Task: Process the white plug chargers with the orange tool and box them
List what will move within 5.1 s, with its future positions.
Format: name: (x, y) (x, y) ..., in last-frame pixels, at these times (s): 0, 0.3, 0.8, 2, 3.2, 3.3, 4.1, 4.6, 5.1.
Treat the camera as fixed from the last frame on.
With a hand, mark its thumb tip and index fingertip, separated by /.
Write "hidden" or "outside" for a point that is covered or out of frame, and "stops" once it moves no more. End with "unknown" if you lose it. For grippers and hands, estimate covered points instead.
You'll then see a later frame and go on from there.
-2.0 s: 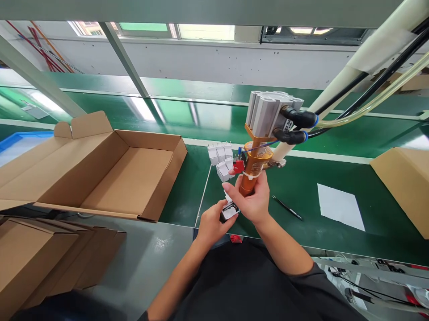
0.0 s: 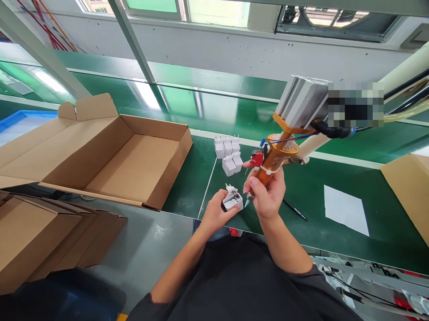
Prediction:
orange pneumatic dispensing tool: (278, 152) (292, 156) (292, 156) (315, 170) (313, 172) (313, 171) (299, 163) (283, 156) (272, 158)
white plug charger: (232, 202) (226, 205) (225, 196) (263, 171) (230, 128) stops
white plug charger: (229, 166) (229, 166) (229, 166) (229, 166) (229, 166) (229, 166) (233, 203) (238, 200) (237, 206)
left hand: (238, 206)/(232, 201) (233, 206)/(227, 200) (231, 197)/(233, 187) (271, 176)/(269, 167) (246, 131)/(236, 105) (232, 154)/(216, 125) (234, 214)/(235, 191) (240, 206)/(236, 195) (241, 210)/(238, 200)
right hand: (251, 178)/(258, 170) (259, 170)/(272, 168) (263, 170)/(273, 169) (292, 184)/(296, 181) (300, 188)/(299, 185) (299, 188)/(298, 181) (271, 180)/(279, 181) (250, 176)/(260, 173) (237, 174)/(253, 177)

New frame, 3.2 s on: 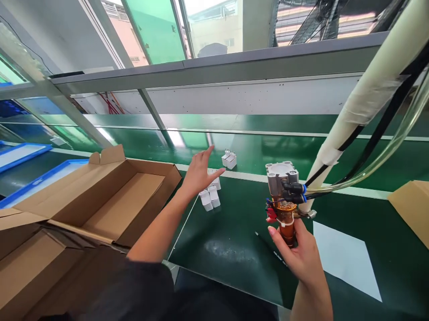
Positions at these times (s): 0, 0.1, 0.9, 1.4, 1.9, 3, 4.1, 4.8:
orange pneumatic dispensing tool: (285, 210) (285, 209) (260, 202) (240, 195) (227, 198) (218, 194) (246, 194) (259, 199)
white plug charger: (206, 201) (206, 201) (203, 245) (214, 240) (207, 248) (211, 250) (205, 235) (210, 237)
left hand: (224, 168)/(214, 146) (211, 190)/(198, 164) (210, 258)/(215, 229) (221, 247)/(219, 233) (217, 253)/(217, 240) (226, 252)/(222, 239) (212, 238)/(218, 221) (218, 240)/(217, 226)
right hand: (271, 230)/(273, 225) (270, 229)/(271, 221) (235, 220)/(245, 220) (211, 216)/(224, 212) (196, 214)/(211, 217) (186, 214)/(200, 219) (219, 210)/(232, 209) (235, 217)/(246, 219)

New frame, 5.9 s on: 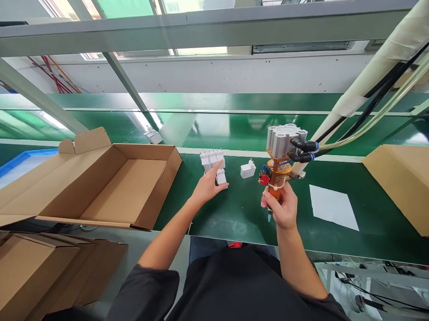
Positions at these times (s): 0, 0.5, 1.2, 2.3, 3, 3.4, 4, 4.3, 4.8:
orange pneumatic dispensing tool: (279, 173) (267, 171) (255, 166) (242, 169) (241, 167) (244, 166) (263, 164) (265, 164) (270, 166)
white plug charger: (221, 177) (217, 211) (224, 218) (224, 220) (231, 221) (229, 215) (222, 211) (223, 207) (226, 212)
left hand: (226, 185)/(222, 162) (222, 217)/(217, 191) (231, 227)/(226, 212) (232, 226)/(227, 219) (242, 225)/(236, 218) (235, 219)/(232, 211) (229, 216)/(226, 204) (224, 210)/(227, 199) (230, 213)/(227, 205)
right hand: (264, 193)/(267, 190) (250, 190)/(255, 185) (229, 191)/(239, 184) (213, 191)/(226, 188) (214, 190)/(222, 189) (221, 193)/(228, 184) (238, 182)/(250, 181) (240, 182)/(250, 180) (246, 182)/(255, 181)

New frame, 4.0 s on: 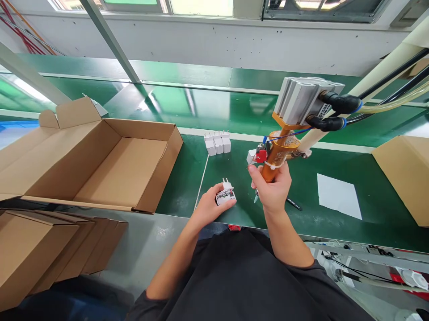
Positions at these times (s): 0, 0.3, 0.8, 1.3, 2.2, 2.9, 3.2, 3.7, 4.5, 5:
orange pneumatic dispensing tool: (280, 149) (281, 149) (286, 151) (304, 161) (305, 153) (306, 159) (310, 155) (306, 156) (255, 145) (257, 148)
white plug charger: (252, 157) (252, 157) (252, 157) (252, 157) hidden (160, 107) stops
white plug charger: (225, 196) (229, 191) (233, 196) (271, 166) hidden (167, 109) stops
white plug charger: (210, 144) (210, 144) (210, 144) (210, 144) (210, 144) (210, 144) (209, 146) (219, 196) (224, 201) (224, 204)
left hand: (234, 201)/(229, 189) (228, 195)/(231, 184) (234, 198)/(231, 190) (261, 174)/(259, 166) unknown
right hand: (250, 167)/(262, 166) (252, 167)/(262, 166) (258, 167)/(266, 166) (278, 175)/(285, 173) (289, 171)/(294, 175) (285, 172)/(291, 171) (284, 170)/(293, 170) (280, 172)/(286, 169) (216, 172)/(236, 165) (226, 171)/(233, 165)

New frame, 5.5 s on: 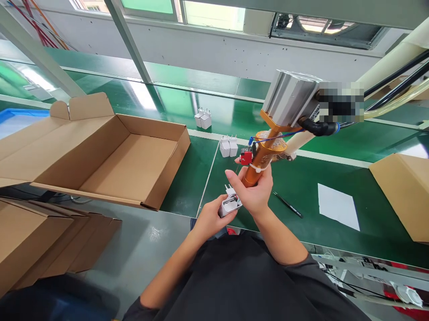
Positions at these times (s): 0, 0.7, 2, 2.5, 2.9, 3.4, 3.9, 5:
orange pneumatic dispensing tool: (266, 151) (266, 149) (288, 154) (306, 165) (309, 168) (304, 166) (297, 165) (270, 158)
white plug charger: (230, 205) (237, 205) (231, 195) (253, 172) (262, 158) stops
white plug charger: (225, 147) (225, 147) (225, 147) (225, 147) (225, 147) (226, 163) (230, 201) (232, 208)
left hand: (235, 212)/(233, 202) (245, 210)/(240, 199) (229, 198)/(226, 192) (248, 179)/(244, 167) (257, 160)/(254, 141) (230, 173)/(227, 141) (226, 204)/(223, 176) (236, 215)/(237, 203)
right hand: (227, 172)/(243, 167) (230, 174)/(244, 174) (262, 169)/(268, 166) (280, 178)/(286, 176) (284, 182)/(289, 181) (279, 182)/(285, 180) (270, 181)/(278, 177) (241, 174)/(247, 174)

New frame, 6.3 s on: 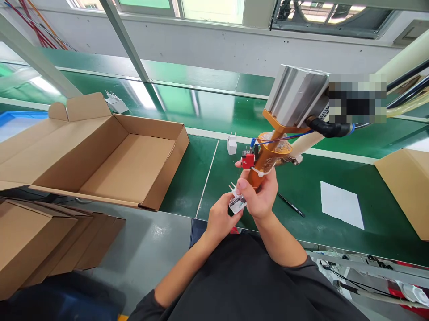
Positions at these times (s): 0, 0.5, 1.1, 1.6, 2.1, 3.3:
orange pneumatic dispensing tool: (269, 153) (281, 153) (267, 152) (278, 153) (287, 158) (305, 172)
white plug charger: (237, 203) (231, 204) (239, 208) (233, 199) (238, 195) (269, 164)
left hand: (241, 210)/(239, 197) (232, 209)/(228, 201) (246, 211)/(239, 202) (239, 204)/(234, 192) (233, 201)/(240, 183) (248, 148)/(242, 131)
right hand: (234, 180)/(244, 172) (246, 175)/(259, 171) (233, 173)/(242, 168) (251, 176)/(260, 171) (261, 177)/(268, 174) (283, 185)/(286, 183)

